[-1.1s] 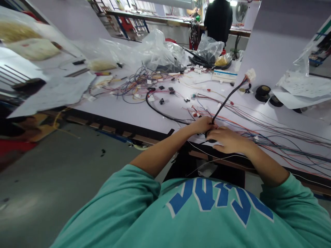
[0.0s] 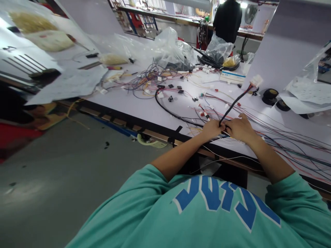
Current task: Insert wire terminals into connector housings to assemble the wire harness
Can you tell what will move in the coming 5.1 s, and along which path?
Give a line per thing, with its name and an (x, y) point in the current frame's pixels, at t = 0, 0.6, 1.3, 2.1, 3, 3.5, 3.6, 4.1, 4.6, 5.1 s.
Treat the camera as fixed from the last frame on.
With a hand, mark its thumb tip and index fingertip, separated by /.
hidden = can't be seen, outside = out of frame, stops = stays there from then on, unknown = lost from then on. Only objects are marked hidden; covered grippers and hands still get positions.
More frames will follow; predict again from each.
black tape roll: (228, 128) (254, 123) (283, 116) (288, 121) (289, 122) stops
left hand: (224, 127)/(223, 129) (222, 125)/(222, 127) (221, 128)/(219, 128) (204, 107)/(201, 111) (218, 132)/(218, 132) (207, 128)/(210, 124) (205, 128)/(208, 126) (204, 129)/(208, 125) (205, 129)/(205, 127) (200, 131)/(198, 124)
right hand: (227, 127)/(224, 125) (222, 136)/(225, 143) (281, 116)/(280, 116) (284, 122)/(286, 119) (283, 122)/(288, 118) (284, 122)/(301, 113) (283, 122)/(299, 113) (289, 119)/(309, 109) (236, 134)/(233, 122) (233, 134)/(227, 135)

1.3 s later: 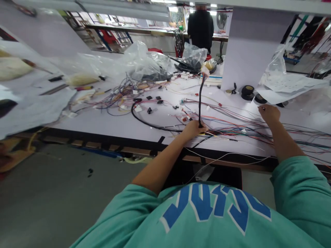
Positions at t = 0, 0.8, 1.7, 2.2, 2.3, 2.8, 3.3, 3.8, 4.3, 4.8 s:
black tape roll: (262, 108) (268, 112) stops
left hand: (206, 130)/(205, 130) (183, 113)/(181, 117) (203, 134)/(204, 134) (191, 132)/(195, 129) (190, 133)/(192, 130) (189, 134)/(193, 130) (190, 134)/(190, 132) (185, 137)/(182, 130) (179, 138)/(181, 131) (200, 135)/(199, 136)
right hand: (260, 108)/(260, 109) (265, 113)/(266, 110) (263, 113)/(267, 109) (264, 113)/(277, 102) (263, 113)/(275, 103) (267, 110)/(282, 98) (220, 133)/(216, 122) (218, 134)/(212, 135) stops

